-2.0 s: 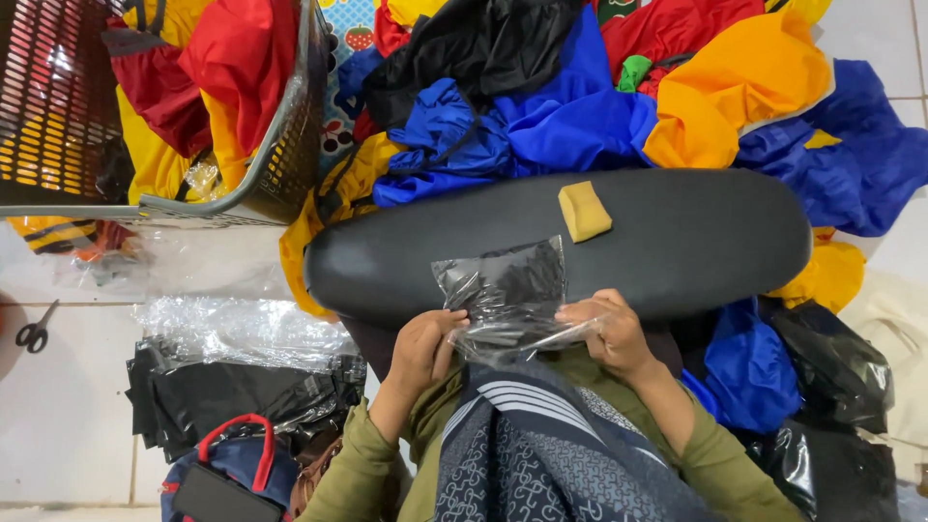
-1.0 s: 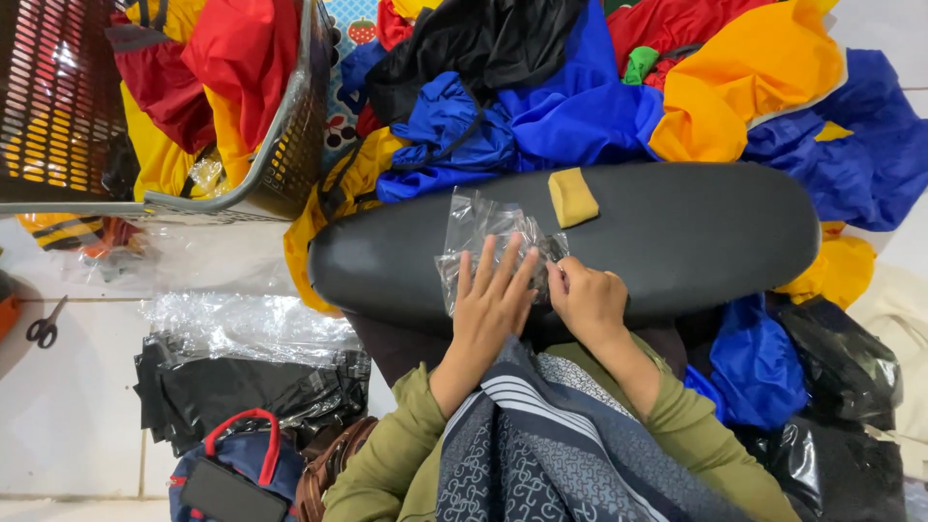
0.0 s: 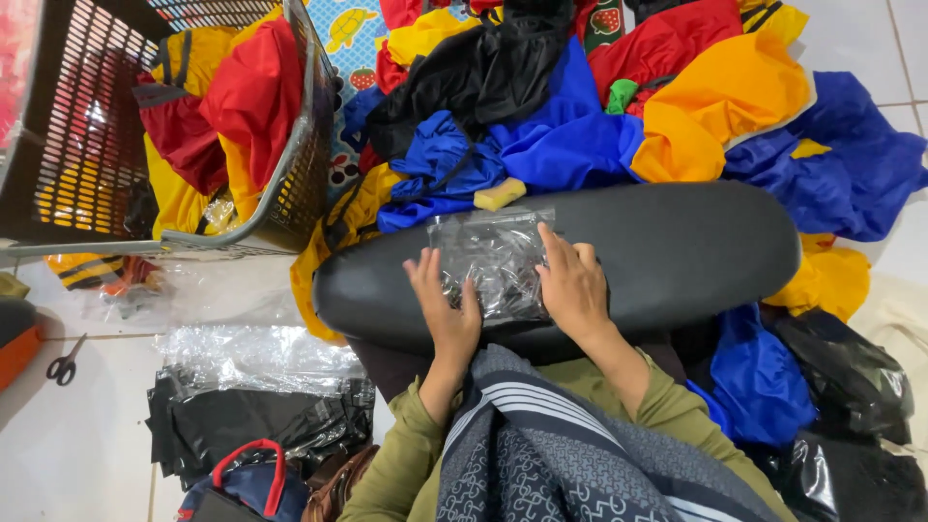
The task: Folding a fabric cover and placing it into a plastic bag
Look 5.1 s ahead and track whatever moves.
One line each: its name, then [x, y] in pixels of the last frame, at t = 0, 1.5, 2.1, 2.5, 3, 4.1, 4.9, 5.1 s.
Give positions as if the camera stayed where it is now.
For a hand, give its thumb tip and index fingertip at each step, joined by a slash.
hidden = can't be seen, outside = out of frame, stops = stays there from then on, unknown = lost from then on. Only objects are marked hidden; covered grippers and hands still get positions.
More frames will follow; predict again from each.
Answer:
folded black cover in clear plastic bag: [493, 268] [543, 286] [541, 288] [523, 290] [531, 280] [523, 295] [526, 290] [528, 289]
left hand: [469, 283]/[436, 253] [493, 307]/[491, 300] [564, 309]/[564, 271] [558, 309]/[557, 268] [526, 287]/[536, 252] [335, 409]/[273, 411] [246, 411]/[245, 412] [265, 395]/[235, 387]
right hand: [540, 268]/[539, 225] [586, 307]/[601, 323] [596, 303]/[603, 306] [543, 316]/[551, 264] [525, 303]/[527, 250] [522, 306]/[529, 259] [524, 300]/[533, 253] [527, 298]/[536, 252]

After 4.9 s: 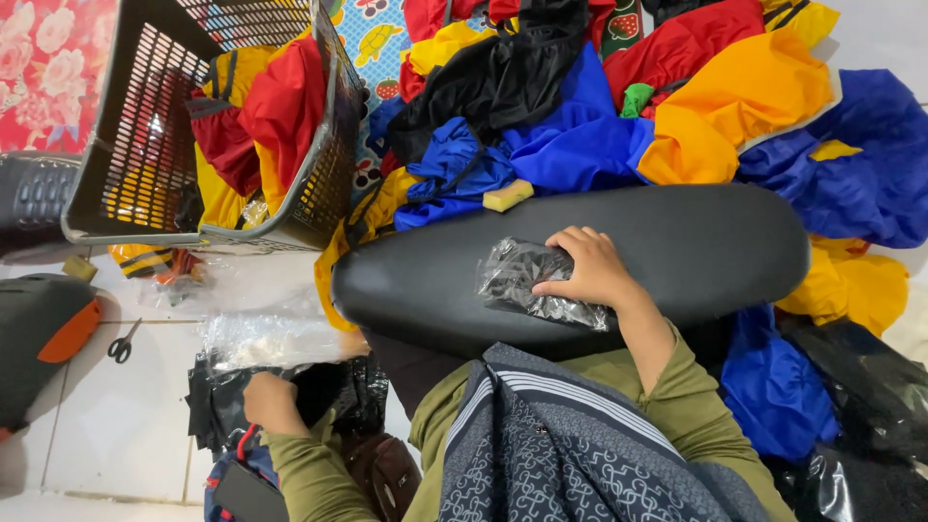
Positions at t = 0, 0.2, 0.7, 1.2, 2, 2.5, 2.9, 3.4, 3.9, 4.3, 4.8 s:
folded black cover in clear plastic bag: [539, 284] [541, 283] [545, 286] [584, 244] [585, 251] [589, 280] [585, 264] stops
left hand: [278, 391]/[276, 392] [294, 375]/[268, 367] [499, 200]/[467, 142] [514, 199]/[541, 115] [511, 194]/[524, 177] [529, 204]/[540, 188] [541, 179]/[548, 174] [497, 201]/[491, 152] [327, 331]/[291, 336] [382, 339]/[338, 337] [328, 339]/[320, 342]
right hand: [537, 293]/[548, 249] [540, 292]/[550, 247] [540, 295]/[551, 249] [578, 243]/[597, 218] [582, 253]/[604, 230] [587, 284]/[620, 258] [584, 265]/[617, 236] [580, 271]/[611, 240] [584, 271]/[618, 240] [580, 270]/[613, 239] [577, 269]/[612, 237]

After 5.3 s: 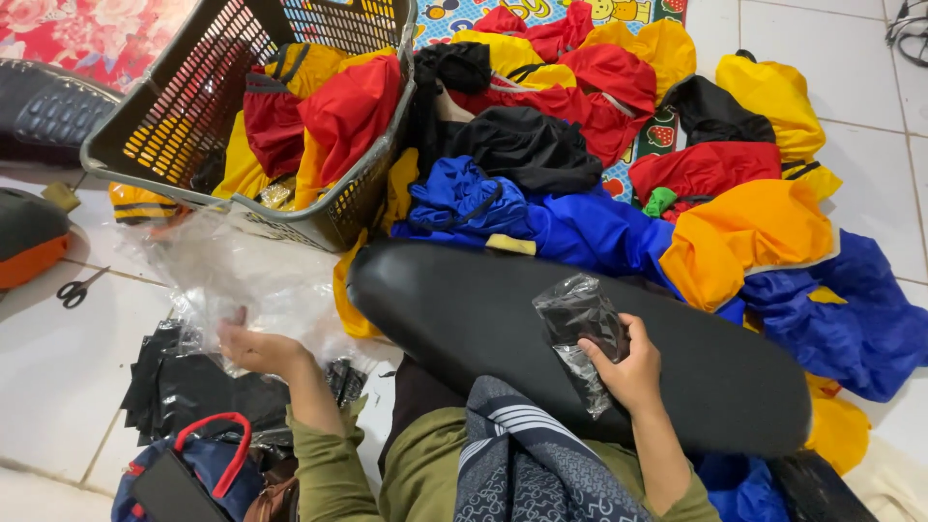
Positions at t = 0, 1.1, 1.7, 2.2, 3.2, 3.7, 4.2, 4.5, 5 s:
folded black cover in clear plastic bag: [583, 335] [609, 333] [601, 330] [593, 328] [583, 330] [582, 332] [584, 332] [576, 333] [590, 333]
black plastic bag: hidden hidden hidden hidden hidden hidden [262, 380] [200, 357] [420, 246]
empty clear plastic bag: [232, 276] [449, 281] [489, 272] [419, 222] hidden hidden hidden hidden hidden
stack of clear plastic bags: [261, 312] [246, 350] [246, 350] [246, 350] [263, 321] [267, 342] [308, 325] stops
left hand: [226, 328]/[236, 313] [410, 292]/[412, 295] [353, 274]/[340, 271] [386, 260]/[382, 260] [269, 347]/[241, 356] [244, 389]/[219, 405] [265, 358]/[248, 366] [176, 332]/[191, 351] [438, 302]/[446, 297]
right hand: [579, 341]/[613, 320] [604, 340]/[633, 326] [597, 336]/[627, 323] [587, 335]/[620, 320] [581, 338]/[618, 324] [578, 339]/[615, 325] [581, 341]/[618, 327] [574, 342]/[613, 325] [586, 340]/[623, 325]

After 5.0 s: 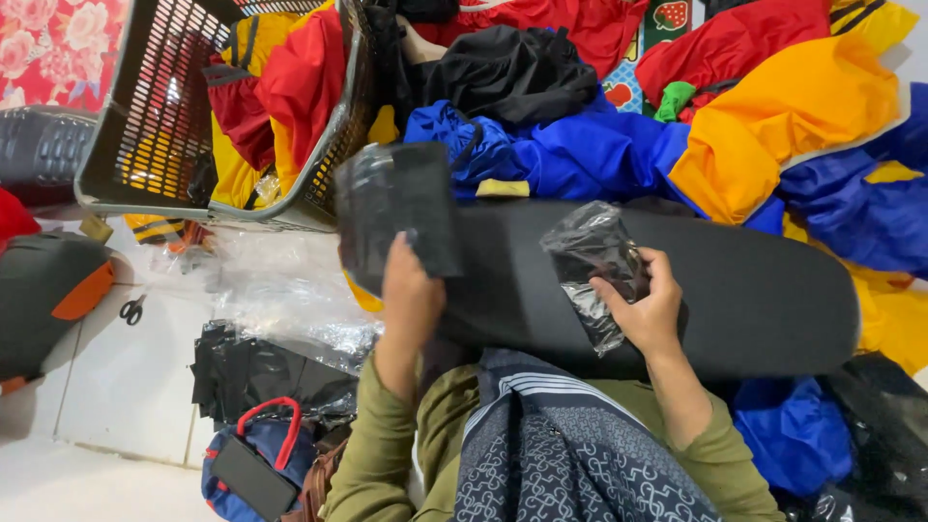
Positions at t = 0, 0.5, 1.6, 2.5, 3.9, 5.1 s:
folded black cover in clear plastic bag: [596, 270] [632, 258] [673, 275] [697, 312] [661, 338] hidden
black plastic bag: [397, 212] [496, 273] [550, 243] [594, 252] [612, 259] [598, 256]
left hand: [429, 266]/[436, 259] [529, 329]/[523, 281] [570, 275]/[561, 278] [649, 245]/[635, 253] [609, 352]/[608, 351] [588, 345]/[588, 339]
right hand: [592, 278]/[633, 254] [629, 260]/[659, 250] [669, 270]/[694, 262] [698, 345]/[710, 316] [682, 385]/[655, 355] [623, 332]/[632, 309]

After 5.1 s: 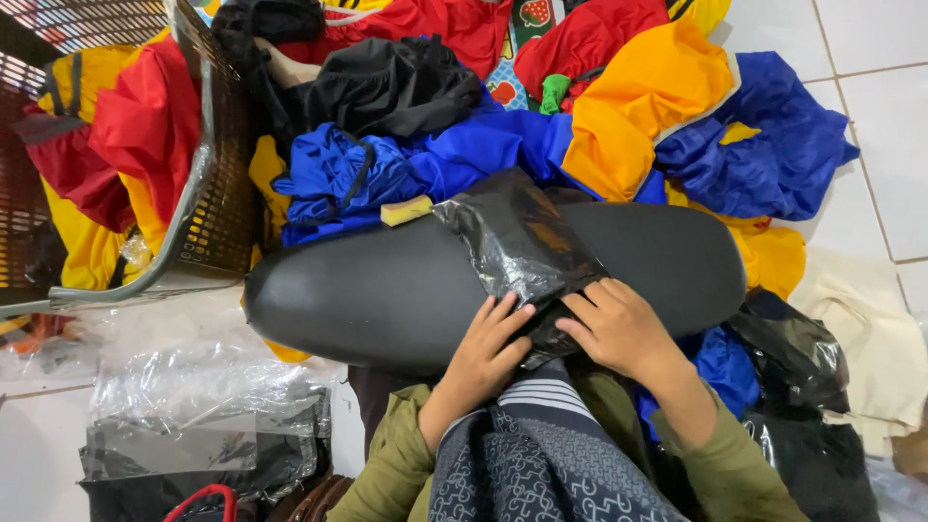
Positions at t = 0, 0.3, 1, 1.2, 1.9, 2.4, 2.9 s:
black plastic bag: [521, 258] [508, 283] [505, 275] [495, 271] [497, 254] [501, 257] [500, 265]
left hand: [530, 350]/[529, 343] [487, 390]/[489, 366] [481, 354]/[492, 337] [461, 320]/[472, 326] [513, 281]/[504, 239] [500, 274]/[494, 238] [494, 277]/[495, 241]
right hand: [559, 327]/[563, 302] [571, 350]/[560, 316] [549, 324]/[554, 332] [542, 286]/[547, 304] [537, 270]/[540, 272] [509, 244]/[539, 204] [495, 267]/[532, 204]

